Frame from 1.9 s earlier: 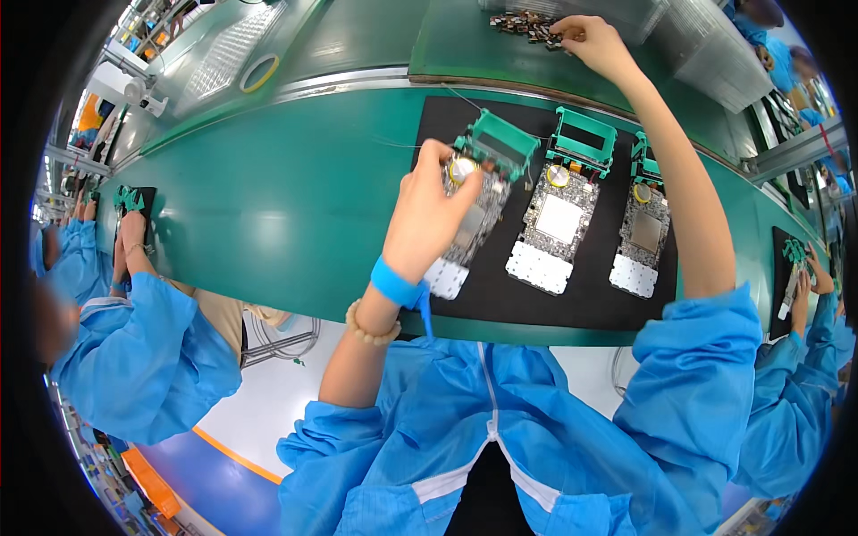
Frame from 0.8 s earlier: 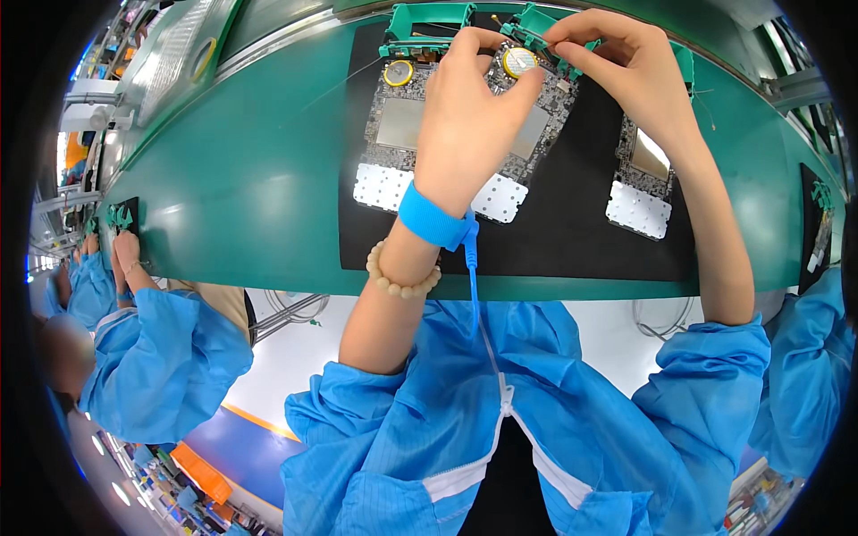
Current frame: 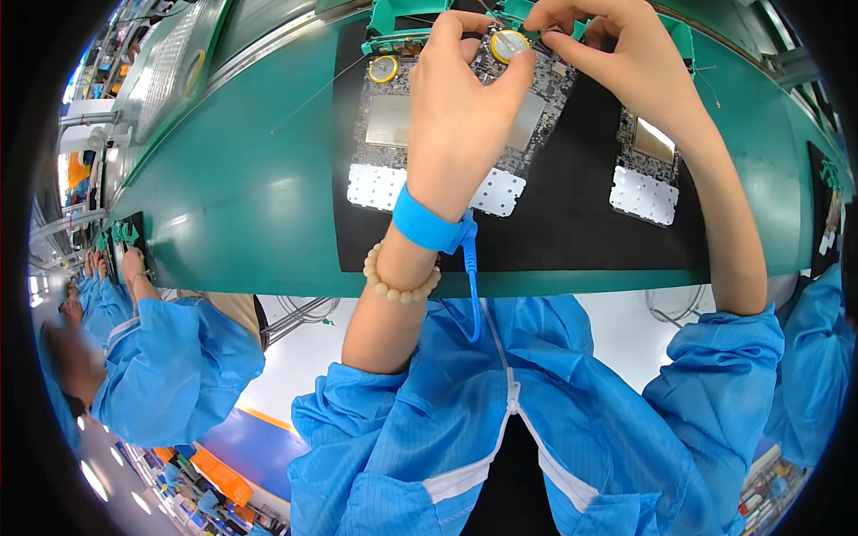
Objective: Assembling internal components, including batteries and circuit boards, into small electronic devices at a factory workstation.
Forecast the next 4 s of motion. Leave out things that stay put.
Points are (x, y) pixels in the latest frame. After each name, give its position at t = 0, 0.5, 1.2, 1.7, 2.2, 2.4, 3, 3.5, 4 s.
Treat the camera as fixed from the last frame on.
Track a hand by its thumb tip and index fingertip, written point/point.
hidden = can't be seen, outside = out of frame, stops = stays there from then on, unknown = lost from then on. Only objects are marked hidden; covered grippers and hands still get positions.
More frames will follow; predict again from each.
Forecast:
circuit board with green bracket: (524, 114) (524, 112) (529, 98) (502, 106) stops
circuit board with green bracket: (653, 138) (653, 138) (653, 138) (653, 138) (640, 118) (646, 112) (655, 113) stops
small dark flex component: hidden hidden hidden outside (634, 18) (650, 29) (661, 39) (654, 40) (657, 46)
left hand: (531, 55)/(494, 31) (530, 48)/(495, 28) (534, 58)/(494, 39) (657, 128)/(611, 100) (639, 67)/(591, 35) (635, 61)/(588, 41) (639, 59)/(595, 39) (641, 61)/(607, 41) (643, 62)/(608, 33)
right hand: (552, 39)/(543, 30) (552, 48)/(536, 26) outside outside (647, 26)/(638, 14) (660, 39)/(652, 23) (675, 50)/(669, 34) (666, 48)/(659, 37) (673, 56)/(668, 39)

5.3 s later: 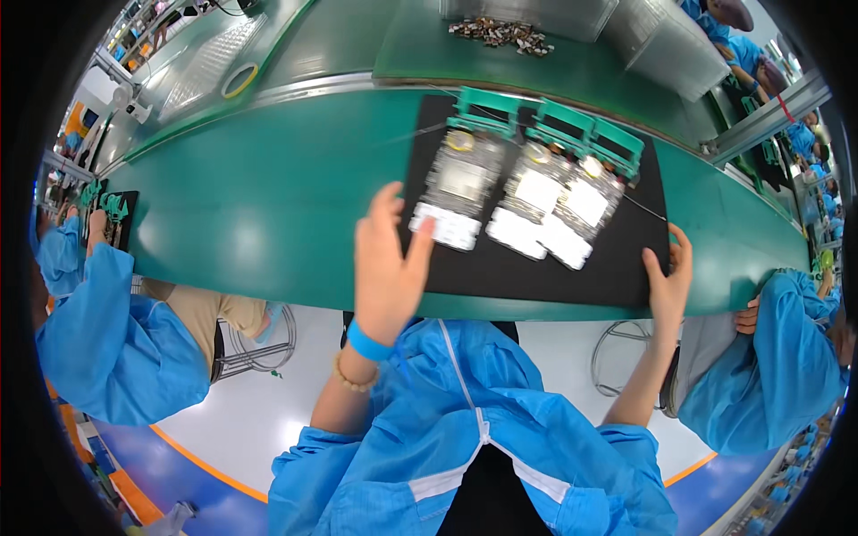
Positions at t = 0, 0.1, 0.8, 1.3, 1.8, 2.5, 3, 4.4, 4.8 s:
black work mat: (539, 208) (586, 206) (681, 213) (749, 249) stops
circuit board with green bracket: (464, 174) (528, 180) (672, 207) (660, 193) (660, 193) (660, 193) hidden hidden hidden
circuit board with green bracket: (539, 185) (588, 193) (686, 203) (685, 201) (685, 201) (685, 201) hidden hidden hidden
circuit board with green bracket: (589, 198) (634, 206) (703, 199) (704, 207) (704, 207) (704, 207) hidden hidden hidden
small dark flex component: hidden hidden hidden hidden (439, 23) (470, 120) (454, 116) stops
left hand: (438, 225)/(404, 188) (509, 241)/(475, 192) (558, 164)/(547, 141) (310, 112)/(305, 110) (309, 117)/(304, 116) (338, 135)/(334, 129) (361, 151)/(361, 142) (378, 167)/(380, 158) (336, 131)/(339, 116)
right hand: (649, 252)/(671, 226) (680, 254)/(697, 230) (717, 206)/(723, 190) (487, 46)/(485, 36) (446, 26)/(448, 23) (479, 121)/(472, 116) (464, 122)/(457, 115) stops

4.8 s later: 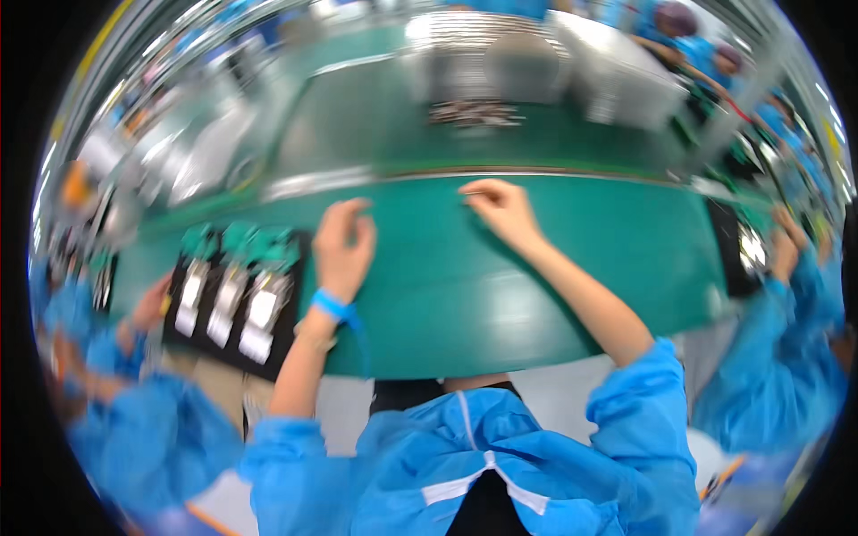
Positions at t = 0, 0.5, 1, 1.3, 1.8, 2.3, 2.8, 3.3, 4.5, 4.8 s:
black work mat: (235, 297) (241, 312) (273, 305) (260, 310) (280, 304) (301, 302) stops
circuit board with green bracket: (193, 281) (172, 318) (208, 295) (210, 306) (222, 299) (239, 282) (226, 285) (220, 292) (230, 289) (231, 290)
circuit board with green bracket: (229, 288) (225, 284) (260, 291) (256, 291) (270, 285) (282, 290) stops
circuit board with green bracket: (265, 301) (263, 306) (310, 297) (291, 287) (307, 282) (328, 292) stops
small dark flex component: (463, 196) (498, 188) (466, 176) (354, 204) (329, 258) (368, 259) (223, 234) (221, 239) stops
left hand: (363, 223)/(366, 209) (205, 255)/(198, 248) (196, 317)/(185, 304) (209, 339)/(188, 323) (198, 297)/(194, 294) (237, 280)/(216, 269) (221, 253)/(227, 244) (220, 262)/(221, 256) stops
right hand: (472, 199)/(463, 193) (504, 188)/(496, 184) (473, 172)/(465, 165) (357, 206)/(352, 192) (333, 262)/(328, 253) (366, 264)/(374, 244) (224, 236)/(225, 228) (221, 241)/(223, 236) stops

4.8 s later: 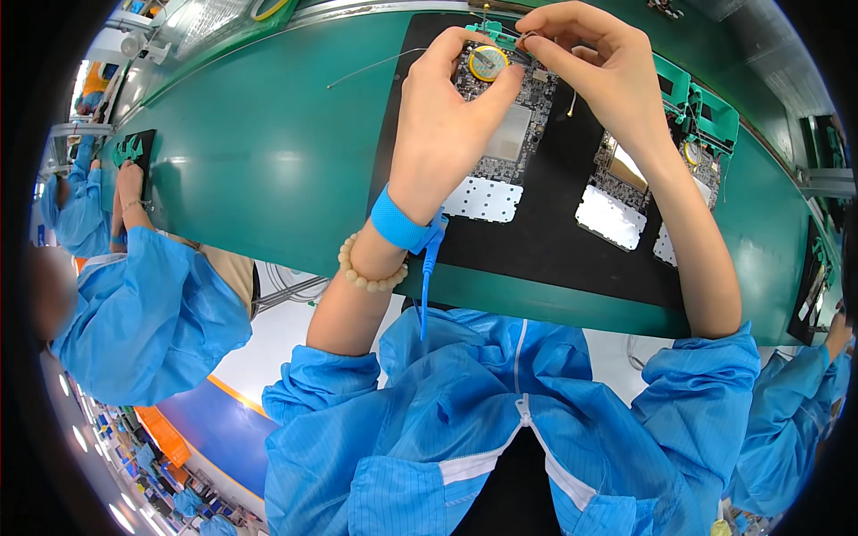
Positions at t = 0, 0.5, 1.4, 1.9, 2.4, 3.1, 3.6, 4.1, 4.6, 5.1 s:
circuit board with green bracket: (504, 127) (508, 126) (482, 117) (477, 123) stops
circuit board with green bracket: (625, 166) (625, 166) (625, 166) (625, 166) (610, 158) (613, 157) (610, 158) (610, 157) (593, 172) (605, 143)
small dark flex component: hidden hidden outside (659, 15) (644, 94) (650, 94) (651, 95) (648, 105) hidden hidden
left hand: (520, 71)/(498, 63) (518, 68)/(499, 59) (478, 77)/(443, 53) (623, 153)/(589, 110) (631, 115)/(601, 94) (638, 112)/(607, 90) (639, 114)/(607, 91) (638, 110)/(607, 89) (616, 136)/(592, 113) (626, 137)/(618, 108)
right hand: (531, 42)/(524, 33) (534, 60)/(523, 39) outside (668, 25)/(654, 10) (658, 102)/(646, 86) (662, 103)/(652, 88) (662, 103)/(651, 90) (660, 113)/(654, 95) (646, 44)/(624, 21) outside

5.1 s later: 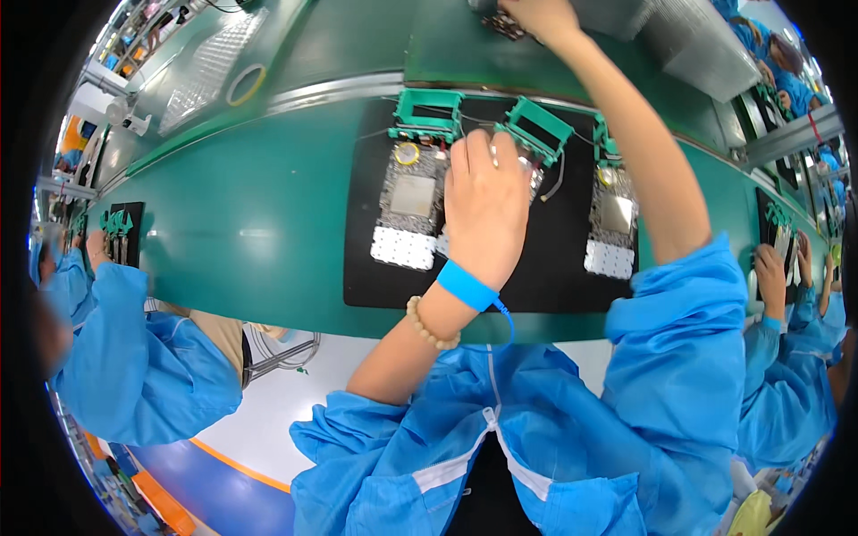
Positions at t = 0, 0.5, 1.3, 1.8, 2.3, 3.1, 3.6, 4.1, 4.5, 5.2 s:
black work mat: (493, 208) (493, 208) (493, 208) (493, 208) (493, 208) (493, 208) (489, 202) (584, 217) (720, 225) (681, 200)
black work mat: (123, 236) (123, 236) (123, 236) (123, 236) (123, 236) (123, 236) (123, 236) (123, 236) (182, 236) (259, 215)
circuit board with green bracket: (413, 189) (413, 189) (413, 189) (413, 189) (413, 189) (413, 189) (413, 189) (531, 196) (710, 222) (698, 209)
circuit board with green bracket: (516, 181) (490, 193) (490, 193) (490, 193) (490, 193) (490, 193) (490, 193) (603, 205) (737, 234) (723, 218)
circuit board with green bracket: (614, 209) (610, 199) (594, 194) (594, 193) (593, 192) (590, 190) (587, 206) (668, 209) (756, 240) (745, 226)
circuit board with green bracket: hidden hidden hidden hidden hidden hidden hidden (125, 249) (124, 256) (176, 217)
small dark flex component: hidden (635, 134) (617, 135) (616, 135) (616, 133) (611, 145) hidden hidden hidden hidden
left hand: (532, 171)/(517, 149) (607, 197)/(572, 151) (605, 154)/(581, 131) (605, 154)/(580, 129) (607, 152)/(580, 128) (603, 148)/(582, 129) (575, 272)/(573, 218) (302, 272)/(291, 249) (220, 283)/(208, 271) (157, 226)/(158, 219)
right hand: (516, 1)/outside (638, 137)/(631, 125) (623, 142)/(618, 130) (622, 141)/(617, 130) (622, 140)/(617, 128) (612, 154)/(607, 133) (618, 239)/(639, 220) (691, 245)/(712, 223) (768, 266)/(779, 256) (414, 12)/(408, 8)

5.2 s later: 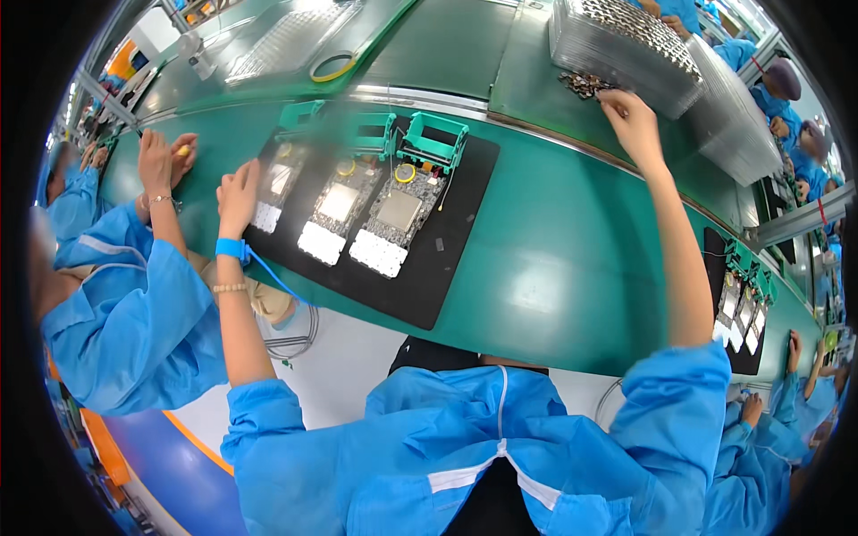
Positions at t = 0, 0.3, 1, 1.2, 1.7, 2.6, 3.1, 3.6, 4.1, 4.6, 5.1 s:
circuit board with green bracket: (280, 174) (274, 183) (295, 175) (305, 171) (296, 161) (284, 161) (287, 161) (290, 165) (293, 167) (297, 165) (305, 162)
small dark flex component: hidden (557, 70) (380, 18) (305, 101) (311, 109) (303, 105) (299, 107) (279, 117) (304, 120) (308, 117) hidden
left hand: (247, 174)/(244, 167) (250, 179)/(247, 172) (284, 186)/(265, 165) (294, 158)/(292, 143) (301, 134)/(298, 129) (297, 127)/(295, 121) (301, 126)/(296, 116) (301, 127)/(300, 119) (306, 130)/(307, 125) (310, 129)/(312, 125) (316, 130)/(312, 131)
right hand: (609, 104)/(603, 97) (558, 67)/(560, 68) (384, 15)/(382, 15) (306, 101)/(305, 95) (315, 109)/(312, 103) (306, 106)/(305, 103) (302, 106)/(303, 104) (288, 115)/(279, 109) (308, 128)/(298, 117) (313, 127)/(302, 116) (444, 42)/(448, 40)

